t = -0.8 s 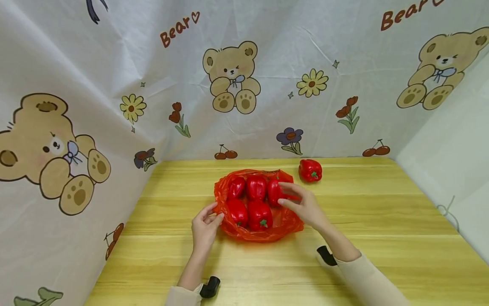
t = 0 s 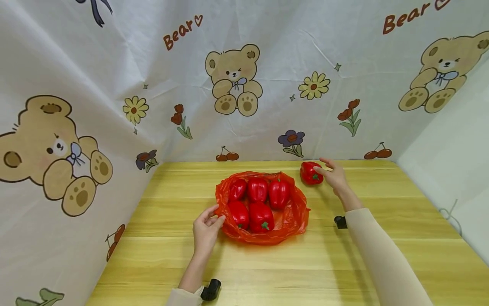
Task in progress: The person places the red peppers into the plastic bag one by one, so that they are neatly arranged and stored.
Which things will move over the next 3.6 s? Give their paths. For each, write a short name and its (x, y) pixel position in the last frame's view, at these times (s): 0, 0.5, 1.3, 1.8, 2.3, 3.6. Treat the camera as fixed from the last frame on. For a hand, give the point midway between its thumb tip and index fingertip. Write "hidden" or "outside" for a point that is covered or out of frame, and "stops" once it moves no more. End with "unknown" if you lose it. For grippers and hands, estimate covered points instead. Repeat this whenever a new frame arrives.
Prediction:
red bell pepper: (311, 173) (311, 174) (310, 171) (303, 176) (290, 202) (284, 209)
right hand: (322, 162) (320, 167) (321, 165) (315, 172) (298, 201) (287, 207)

